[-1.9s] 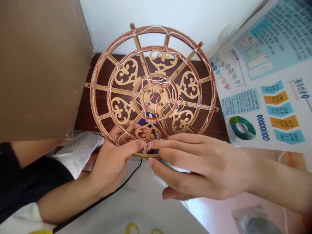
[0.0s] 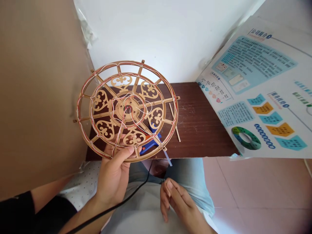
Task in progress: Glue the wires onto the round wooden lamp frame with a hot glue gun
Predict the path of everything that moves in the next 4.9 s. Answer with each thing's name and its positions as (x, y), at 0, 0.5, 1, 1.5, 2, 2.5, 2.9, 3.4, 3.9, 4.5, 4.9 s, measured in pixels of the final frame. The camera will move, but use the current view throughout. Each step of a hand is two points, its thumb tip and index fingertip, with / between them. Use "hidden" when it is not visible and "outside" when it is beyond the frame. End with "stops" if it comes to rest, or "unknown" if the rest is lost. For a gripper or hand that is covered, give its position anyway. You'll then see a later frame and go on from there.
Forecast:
round wooden lamp frame with wires: (128, 109) (119, 105) (134, 100) (137, 104) (134, 98) (118, 95) (120, 95) stops
blue hot glue gun: (153, 140) (153, 140) (153, 140) (148, 136) (152, 129) (170, 146) (154, 152) (149, 152) stops
left hand: (134, 143)/(121, 126) (129, 135)/(118, 124) (139, 127)/(131, 121) (137, 128)/(132, 121) (134, 129)/(128, 118) (126, 122)/(116, 113) (129, 120)/(119, 115) (129, 120)/(121, 117) stops
right hand: (167, 182)/(166, 201) (162, 176)/(164, 178) (159, 154)/(156, 146) (145, 139)/(145, 138) (148, 130)/(144, 135) (153, 142)/(149, 137) (142, 145)/(143, 146) (140, 144)/(141, 148) (140, 142)/(142, 150) stops

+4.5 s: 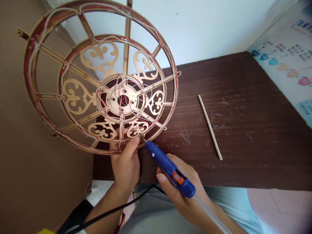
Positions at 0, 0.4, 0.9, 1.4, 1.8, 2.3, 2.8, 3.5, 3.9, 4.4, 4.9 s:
round wooden lamp frame with wires: (121, 98) (121, 98) (121, 98) (119, 98) (121, 99) (137, 108) (146, 120) (141, 116) (140, 111) (132, 103) (133, 103)
blue hot glue gun: (168, 169) (168, 169) (168, 169) (168, 171) (187, 179) (203, 181) (208, 188) (199, 186) (189, 176) (180, 174) (172, 172)
left hand: (138, 135)/(125, 129) (138, 134)/(126, 129) (138, 135)/(125, 128) (137, 134)/(123, 126) (138, 133)/(123, 123) (143, 139)/(130, 125) (134, 145)/(134, 135) (145, 146)/(131, 130) (145, 144)/(130, 129) (142, 139)/(125, 125) (141, 140)/(125, 128)
right hand: (157, 170)/(160, 179) (157, 171)/(161, 180) (158, 169)/(163, 181) (157, 171)/(159, 176) (170, 195)/(162, 163) (190, 195)/(172, 157) (198, 202)/(175, 167) (186, 200)/(168, 172) (178, 187)/(167, 174) (164, 177)/(168, 181) (162, 175)/(165, 181)

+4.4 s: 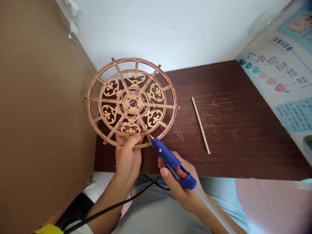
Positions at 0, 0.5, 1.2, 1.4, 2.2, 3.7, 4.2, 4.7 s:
round wooden lamp frame with wires: (133, 102) (133, 102) (135, 103) (135, 103) (136, 104) (136, 104) (143, 111) (152, 116)
blue hot glue gun: (172, 162) (166, 161) (164, 160) (164, 161) (163, 161) (166, 161) (200, 161) hidden
left hand: (140, 133)/(126, 121) (140, 134)/(126, 124) (141, 135)/(126, 121) (141, 134)/(127, 120) (141, 135)/(128, 122) (141, 135)/(128, 123) (147, 136)/(133, 122) (142, 140)/(144, 131)
right hand: (159, 166)/(162, 170) (157, 164)/(160, 171) (155, 164)/(161, 172) (155, 163)/(164, 173) (156, 163)/(165, 174) (157, 163)/(168, 175) (186, 170)/(176, 151) unknown

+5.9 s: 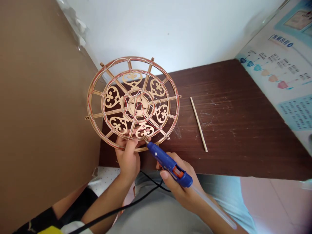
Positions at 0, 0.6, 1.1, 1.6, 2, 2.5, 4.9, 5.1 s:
round wooden lamp frame with wires: (138, 105) (140, 105) (140, 106) (138, 106) (139, 109) (139, 114) (146, 121) (145, 122)
blue hot glue gun: (168, 163) (166, 163) (165, 163) (166, 161) (185, 169) hidden hidden (172, 196)
left hand: (139, 137)/(134, 130) (140, 137)/(136, 133) (140, 137)/(137, 134) (141, 136)/(135, 128) (139, 135)/(134, 130) (126, 128)/(137, 128) (146, 152)/(146, 147) (146, 156)/(146, 145)
right hand: (159, 170)/(159, 168) (157, 168)/(160, 170) (157, 167)/(163, 173) (158, 167)/(163, 172) (173, 180)/(166, 159) unknown

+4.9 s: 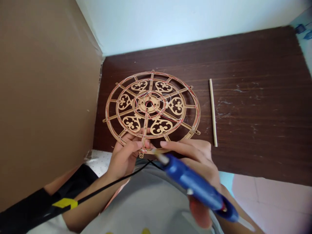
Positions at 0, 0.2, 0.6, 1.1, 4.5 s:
round wooden lamp frame with wires: (149, 105) (148, 106) (158, 108) (162, 108) (162, 106)
blue hot glue gun: hidden (170, 192) (156, 186) (153, 182) (206, 176)
left hand: (145, 142)/(145, 136) (145, 147)/(146, 133) (144, 149)/(149, 134) (146, 150)/(153, 134) (146, 149)/(150, 134)

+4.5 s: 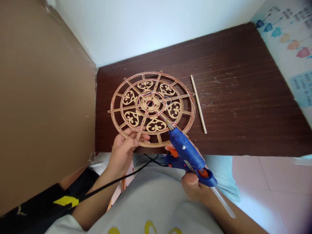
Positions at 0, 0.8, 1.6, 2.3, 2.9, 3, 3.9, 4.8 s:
round wooden lamp frame with wires: (151, 105) (136, 101) (121, 92) (126, 97) (130, 97) (133, 96) (136, 100) (158, 114)
blue hot glue gun: (188, 155) hidden (155, 130) (148, 129) stops
left hand: (141, 143)/(144, 131) (118, 124)/(120, 113) (84, 139)/(93, 130) (84, 148)/(95, 125) (90, 144)/(101, 122) (93, 145)/(103, 121) (92, 163)/(104, 128) (144, 148)/(146, 135)

